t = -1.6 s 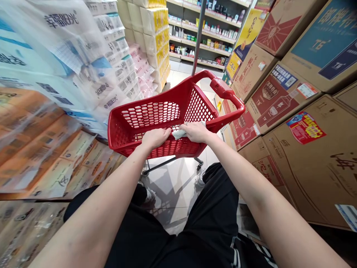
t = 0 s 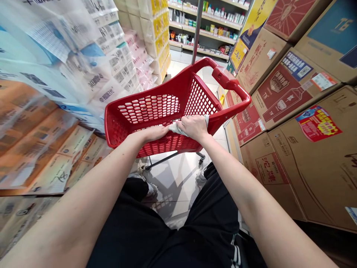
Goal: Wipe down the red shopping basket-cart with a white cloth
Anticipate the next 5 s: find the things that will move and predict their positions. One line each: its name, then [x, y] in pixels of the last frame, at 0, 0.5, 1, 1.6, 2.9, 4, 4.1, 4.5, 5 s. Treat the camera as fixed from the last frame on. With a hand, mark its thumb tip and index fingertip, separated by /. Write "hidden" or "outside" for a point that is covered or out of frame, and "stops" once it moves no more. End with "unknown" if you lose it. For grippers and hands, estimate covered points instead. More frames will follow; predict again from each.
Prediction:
white cloth: [187, 126] [186, 127] [189, 127] [191, 127] [192, 124] [195, 122] stops
right hand: [178, 121]/[184, 123] [178, 123]/[183, 125] [181, 120]/[185, 124] [180, 131]/[187, 125] [180, 129]/[186, 124] [182, 122]/[185, 122] [183, 122]/[185, 121] [183, 119]/[185, 120] [183, 118]/[186, 120]

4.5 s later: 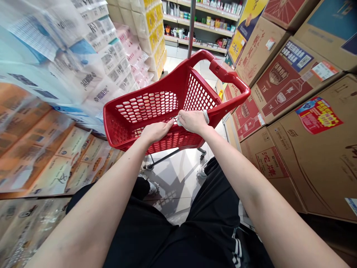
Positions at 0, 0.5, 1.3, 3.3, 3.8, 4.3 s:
red shopping cart: [166, 112] [167, 113] [173, 112] [168, 112] stops
white cloth: [194, 118] [194, 120] [200, 117] [188, 120] [175, 125] [195, 116]
left hand: [174, 121]/[168, 129] [174, 122]/[168, 132] [178, 121]/[170, 130] [153, 124]/[158, 134] [149, 119]/[158, 132] [152, 116]/[161, 131]
right hand: [180, 116]/[182, 117] [180, 115]/[183, 117] [186, 111]/[187, 116] [173, 123]/[172, 122] [164, 129]/[164, 127] [180, 122]/[181, 119]

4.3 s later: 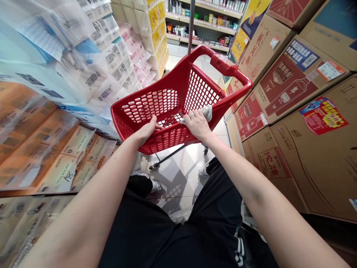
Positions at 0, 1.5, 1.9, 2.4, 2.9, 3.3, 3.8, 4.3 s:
red shopping cart: [171, 111] hidden [169, 110] [168, 111] [164, 114] [164, 115] [161, 113] [158, 111]
white cloth: [199, 115] [174, 126] [192, 117] [189, 122] [187, 120] [181, 124] [184, 119] [178, 122]
right hand: [184, 121]/[185, 119] [165, 130]/[165, 128] [183, 124]/[184, 119] [176, 125]/[184, 123] [172, 118]/[180, 122] [167, 120]/[175, 126] [168, 114]/[176, 121] [164, 118]/[170, 125]

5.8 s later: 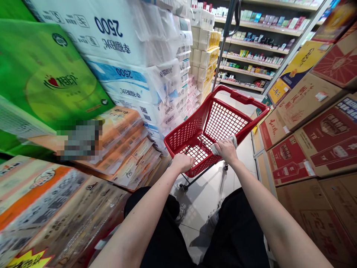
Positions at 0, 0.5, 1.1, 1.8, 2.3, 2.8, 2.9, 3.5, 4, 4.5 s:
white cloth: [224, 145] [222, 147] [229, 144] [215, 156] [228, 146] [218, 153] [215, 154] [220, 150] [218, 151] [214, 155]
right hand: [215, 144]/[218, 148] [213, 147]/[213, 149] [220, 144]/[221, 145] [205, 161]/[206, 156] [219, 152]/[219, 147] [212, 157]/[208, 155] [207, 161]/[204, 159] [210, 152]/[211, 152] [207, 150]/[209, 152] [203, 156]/[205, 156]

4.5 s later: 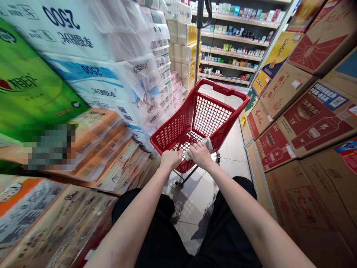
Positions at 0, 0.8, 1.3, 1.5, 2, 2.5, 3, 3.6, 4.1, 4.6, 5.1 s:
red shopping cart: [191, 130] [192, 131] [200, 133] [202, 132] [201, 131] [200, 130] stops
white cloth: [199, 149] [198, 152] [216, 149] [219, 149] [215, 161] [220, 155] [212, 158] stops
left hand: [182, 151]/[178, 156] [183, 153]/[180, 158] [199, 158]/[194, 164] [190, 153]/[183, 160] [190, 153]/[186, 158] [196, 153]/[192, 158] [191, 154]/[188, 157] stops
right hand: [187, 151]/[190, 152] [185, 156]/[188, 156] [203, 148]/[207, 156] [207, 146]/[211, 155] [205, 167]/[205, 163] [214, 160]/[214, 162] [204, 167]/[203, 159] [207, 163]/[207, 163] [205, 165]/[207, 162] [204, 165]/[207, 162] [202, 165]/[206, 161]

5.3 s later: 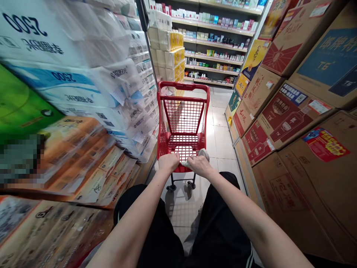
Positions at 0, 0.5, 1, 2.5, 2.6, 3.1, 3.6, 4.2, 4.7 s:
left hand: [178, 153]/[175, 160] [180, 152]/[177, 160] [183, 152]/[180, 159] [179, 155]/[174, 160] [178, 155]/[174, 161] [182, 154]/[178, 161] [180, 154]/[178, 161] [181, 155]/[179, 161] [184, 156]/[181, 163]
right hand: [187, 165]/[190, 162] [186, 164]/[189, 160] [187, 153]/[191, 158] [188, 163]/[193, 158] [189, 163]/[194, 159] [192, 152]/[196, 157] [192, 151]/[194, 157] [192, 152]/[193, 157] [190, 156]/[195, 159]

